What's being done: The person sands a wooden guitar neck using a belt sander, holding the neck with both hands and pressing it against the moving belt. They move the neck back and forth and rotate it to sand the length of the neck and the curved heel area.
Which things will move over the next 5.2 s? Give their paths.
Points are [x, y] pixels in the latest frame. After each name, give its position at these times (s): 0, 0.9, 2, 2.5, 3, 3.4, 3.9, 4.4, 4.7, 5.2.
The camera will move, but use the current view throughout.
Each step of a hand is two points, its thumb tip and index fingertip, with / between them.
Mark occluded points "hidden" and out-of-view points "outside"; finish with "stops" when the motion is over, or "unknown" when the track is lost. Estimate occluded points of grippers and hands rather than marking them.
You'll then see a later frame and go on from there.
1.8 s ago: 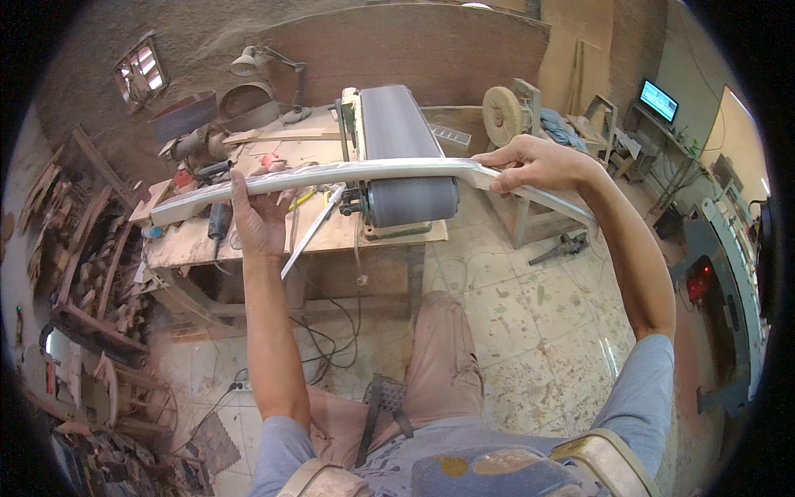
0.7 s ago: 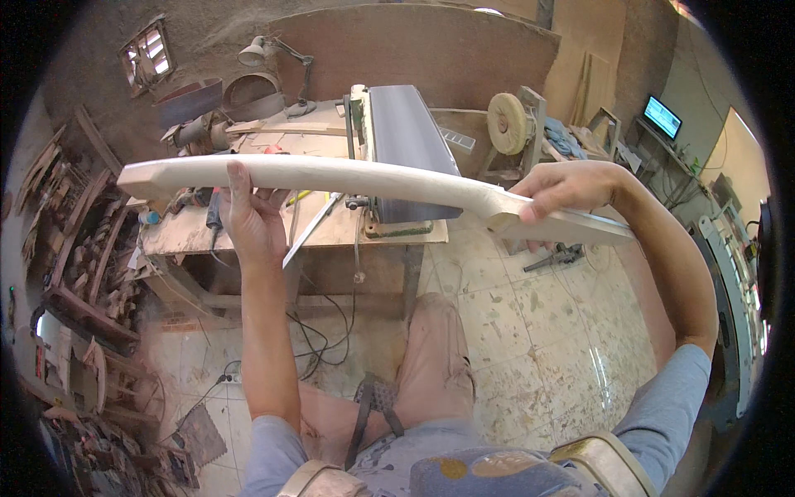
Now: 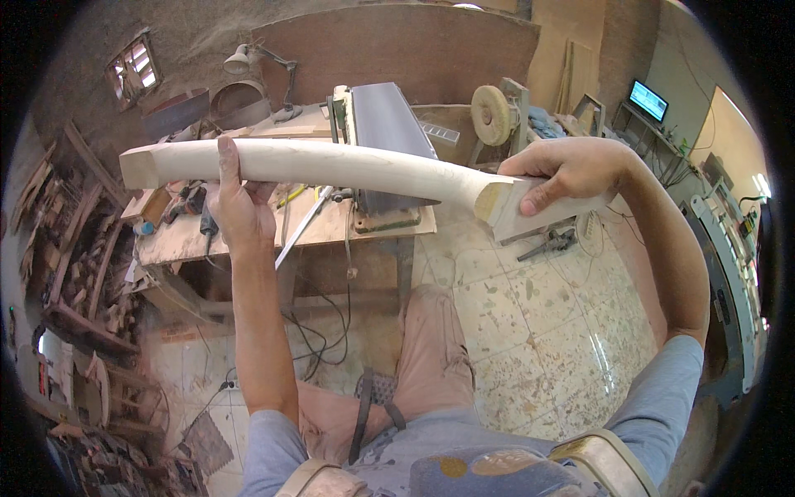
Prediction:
wooden guitar neck: [366, 168] [357, 156] [349, 157] [366, 178] [318, 212] [317, 209] [392, 147] [410, 157] [425, 154] [429, 148]
left hand: [222, 144]/[231, 144] [243, 163]/[258, 156] [249, 182]/[250, 156] [226, 157]/[237, 154] [218, 171]/[271, 140] [230, 136]/[270, 127] [414, 162]/[391, 143] [309, 132]/[310, 154] [336, 147]/[324, 165] [344, 145]/[339, 159]
right hand: [522, 222]/[506, 196] [478, 168]/[469, 146] [487, 186]/[466, 139] [522, 225]/[486, 219] [437, 302]/[407, 287] [445, 260]/[434, 249] [490, 117]/[456, 55] [509, 162]/[509, 140] [528, 159]/[525, 144] [534, 155]/[527, 131]

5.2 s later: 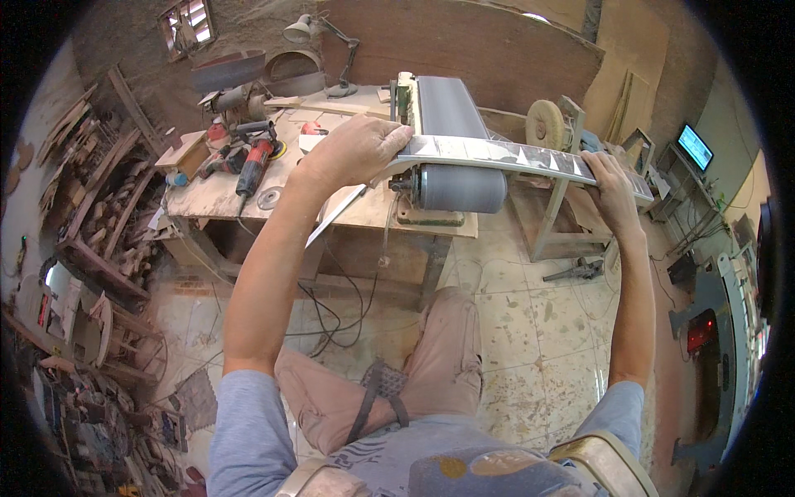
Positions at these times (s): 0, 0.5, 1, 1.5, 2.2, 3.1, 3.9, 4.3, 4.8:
wooden guitar neck: [491, 153] [494, 151] [496, 151] [493, 152] [490, 155] [484, 160] [459, 149] [446, 156] [435, 146]
left hand: [408, 132]/[398, 145] [409, 156]/[392, 139] [409, 136]/[393, 141] [406, 139]/[390, 145] [398, 145]/[383, 149] [389, 142]/[371, 160] [332, 139]/[321, 149] [313, 143]/[299, 172] [292, 135]/[285, 146]
right hand: [587, 181]/[585, 156] [593, 174]/[588, 148] [597, 167]/[590, 145] [592, 169]/[590, 146] [587, 183]/[588, 157] [589, 195]/[583, 166] [587, 174]/[586, 147] [599, 195]/[582, 163] [587, 170]/[585, 145]

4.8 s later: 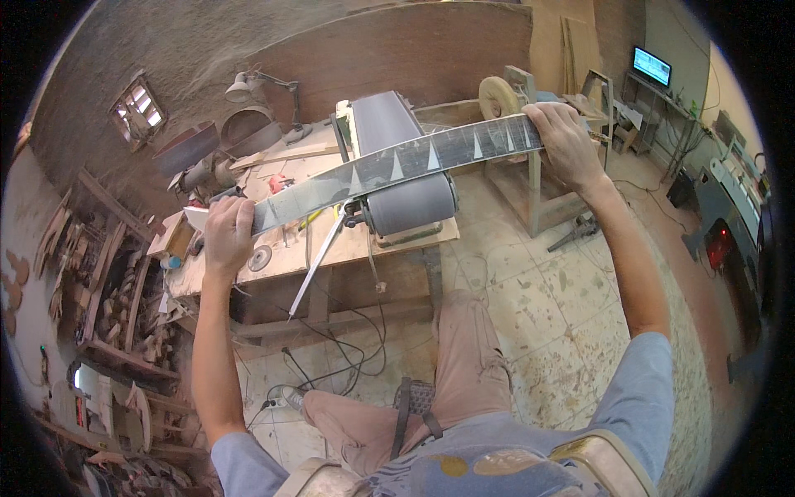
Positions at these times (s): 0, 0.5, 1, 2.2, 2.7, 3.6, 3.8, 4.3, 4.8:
wooden guitar neck: [379, 169] [368, 184] [337, 183] [322, 196] [318, 198] [313, 205] [314, 199] [310, 192] [322, 192]
left hand: [249, 202]/[248, 213] [242, 211]/[246, 234] [218, 215]/[218, 230] [207, 231]/[209, 254] [208, 225]/[211, 251] [216, 224]/[222, 252] [216, 220]/[222, 245] [209, 216]/[207, 231] [224, 216]/[230, 233]
right hand: [541, 135]/[528, 111] [549, 163]/[522, 139] [508, 138]/[493, 117] [499, 162]/[476, 142] [501, 166]/[477, 146] [515, 177]/[485, 155] [514, 171]/[485, 149] [497, 150]/[480, 131] [519, 160]/[494, 137]

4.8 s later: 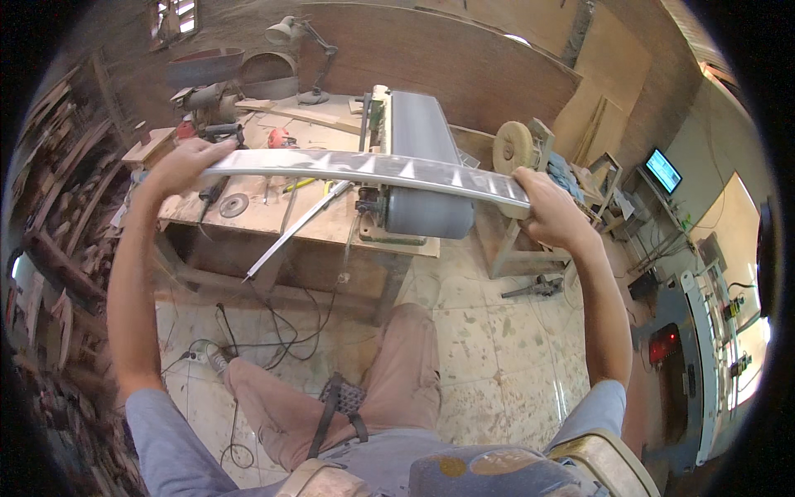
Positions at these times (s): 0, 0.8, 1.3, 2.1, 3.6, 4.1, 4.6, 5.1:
wooden guitar neck: [342, 164] [453, 179] [469, 189] [470, 185] [424, 171] [417, 186] [418, 169] [398, 183]
left hand: [228, 147]/[225, 167] [341, 169]/[353, 156] [360, 185]/[358, 174] [357, 173]/[353, 165] [297, 139]/[285, 143] [289, 163]/[279, 187] [290, 139]/[277, 144] [266, 159]/[258, 182]
right hand: [532, 211]/[519, 182] [591, 220]/[587, 195] [602, 226]/[594, 204] [600, 229]/[597, 198] [569, 204]/[582, 183] [584, 243]/[570, 219] [565, 201]/[577, 180] [572, 246]/[556, 218]

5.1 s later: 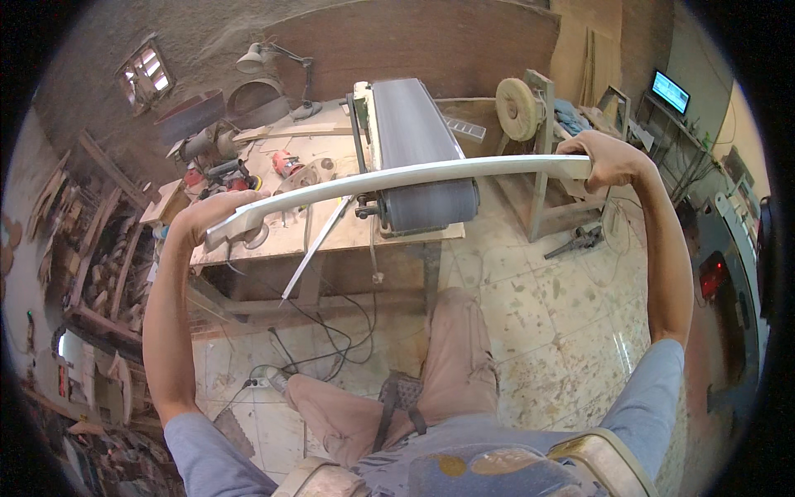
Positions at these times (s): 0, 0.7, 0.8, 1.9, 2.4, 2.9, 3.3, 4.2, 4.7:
wooden guitar neck: [391, 178] [360, 174] [361, 176] [329, 185] [327, 173] [388, 178] [413, 157] [467, 153] [474, 157]
left hand: [260, 191]/[262, 214] [234, 197]/[230, 208] [236, 199]/[232, 212] [210, 200]/[211, 223] [202, 196]/[199, 203] [274, 200]/[284, 209] [295, 164]/[291, 172] [357, 154]/[352, 139] [366, 181]/[367, 160]
right hand: [590, 195]/[567, 169] [550, 162]/[536, 136] [551, 168]/[536, 142] [525, 179]/[510, 155] [517, 147]/[507, 125] [597, 192]/[574, 168] [579, 154]/[582, 131] [616, 149]/[611, 128] [625, 168]/[609, 140]

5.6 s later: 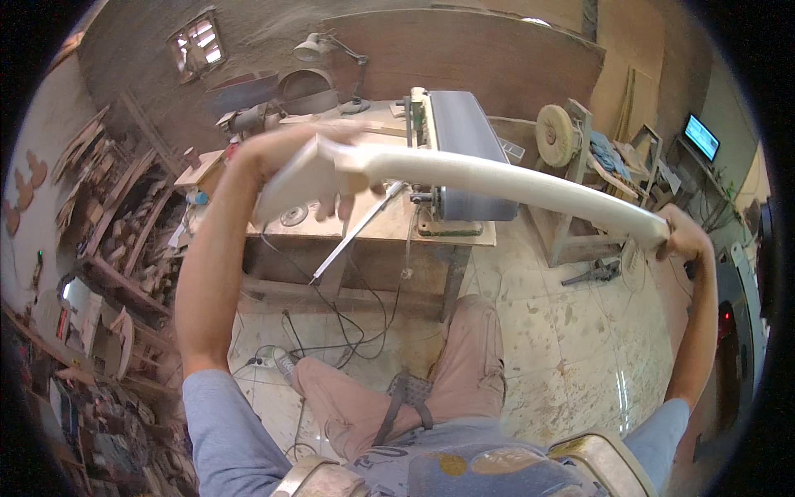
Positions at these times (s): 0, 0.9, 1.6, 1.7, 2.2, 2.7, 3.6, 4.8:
wooden guitar neck: [484, 175] [318, 262] [325, 275] [325, 273] [332, 268] [325, 248] [345, 233] [507, 268]
left hand: [371, 122]/[380, 172] [268, 241]/[296, 229] [266, 226]/[296, 233] [259, 225]/[293, 227] [270, 220]/[296, 214] [290, 210]/[307, 216] [356, 226]/[355, 224] [486, 311]/[495, 287]
right hand: [663, 264]/[653, 242] [436, 386]/[435, 372] [413, 386]/[417, 355] [411, 386]/[413, 353] [418, 380]/[420, 368] [422, 375]/[427, 362] [468, 324]/[457, 300] [578, 109]/[582, 91]

